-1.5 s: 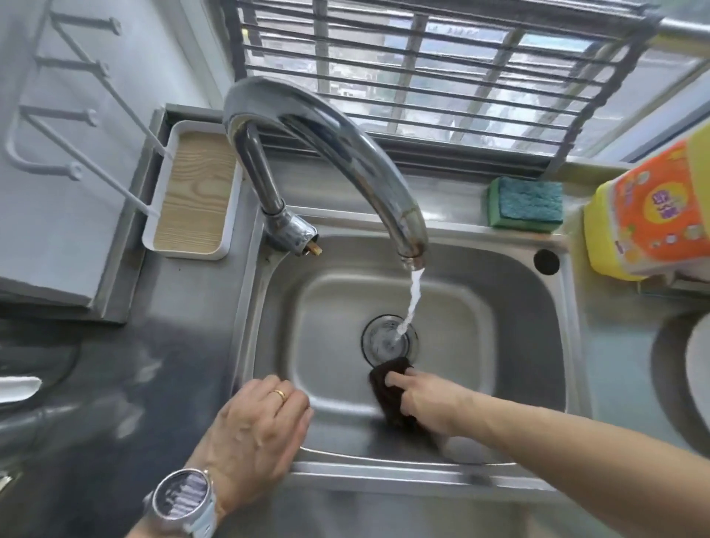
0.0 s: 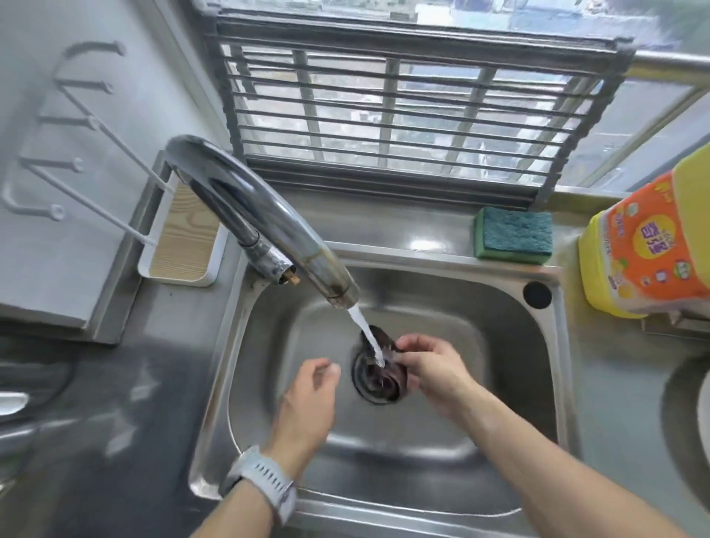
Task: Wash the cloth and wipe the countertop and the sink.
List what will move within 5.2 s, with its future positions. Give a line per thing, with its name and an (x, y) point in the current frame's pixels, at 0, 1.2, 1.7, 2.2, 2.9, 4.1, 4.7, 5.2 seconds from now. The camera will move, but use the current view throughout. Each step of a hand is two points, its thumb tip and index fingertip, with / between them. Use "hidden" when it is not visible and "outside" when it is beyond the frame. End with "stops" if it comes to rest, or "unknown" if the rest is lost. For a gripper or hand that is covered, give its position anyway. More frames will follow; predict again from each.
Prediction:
dark brown cloth: (383, 366) (375, 380) (394, 377) (386, 372) (385, 374) (361, 361) (394, 378) (444, 445)
chrome gooseneck faucet: (253, 211) (253, 211) (253, 211) (253, 211) (253, 211) (259, 211) (264, 201) hidden
left hand: (335, 366)/(333, 365) (393, 342)/(400, 358) (380, 353)/(397, 337) (379, 381)/(373, 377) (401, 394)/(388, 389) (286, 268)/(312, 277) (311, 285)/(317, 286) (392, 418)/(413, 392)
right hand: (394, 362)/(396, 348) (382, 422)/(358, 379) (382, 376)/(346, 393) (389, 377)/(403, 368) (391, 377)/(396, 365) (357, 345)/(361, 345) (404, 338)/(389, 353) (447, 454)/(432, 444)

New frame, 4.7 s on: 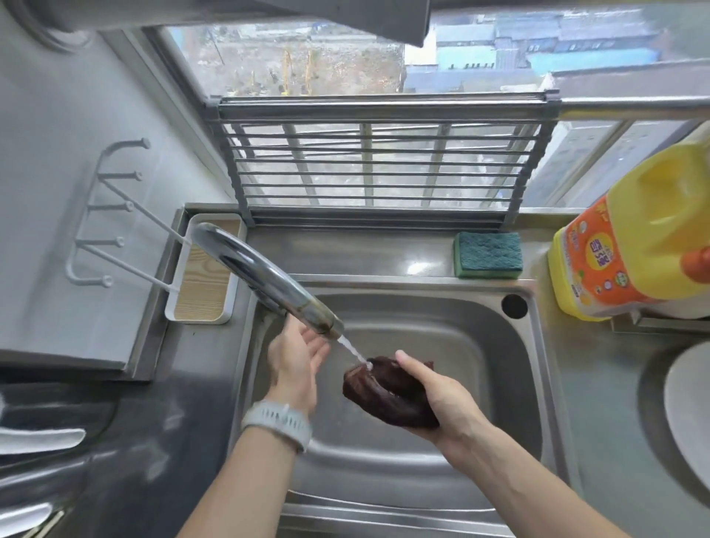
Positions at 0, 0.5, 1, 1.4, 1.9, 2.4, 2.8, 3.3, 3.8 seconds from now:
dark brown cloth: (388, 392) (432, 447) (404, 410) (398, 404) (412, 374) (426, 382) (426, 398) (279, 330) (253, 270)
chrome gooseneck faucet: (264, 277) (195, 271) stops
left hand: (312, 317)/(318, 316) (390, 427)/(406, 403) (386, 412)/(387, 399) (378, 399)/(378, 384) (408, 399)/(400, 355) (347, 375)/(348, 367) (314, 439)/(309, 415) (99, 385)/(149, 361) (178, 338)/(207, 328)
right hand: (393, 357)/(383, 370) (430, 452)/(419, 446) (417, 417)/(415, 402) (406, 403)/(406, 394) (448, 421)/(430, 373) (504, 401)/(497, 344) (525, 348)/(526, 344) (435, 158)/(413, 173) (291, 185)/(300, 193)

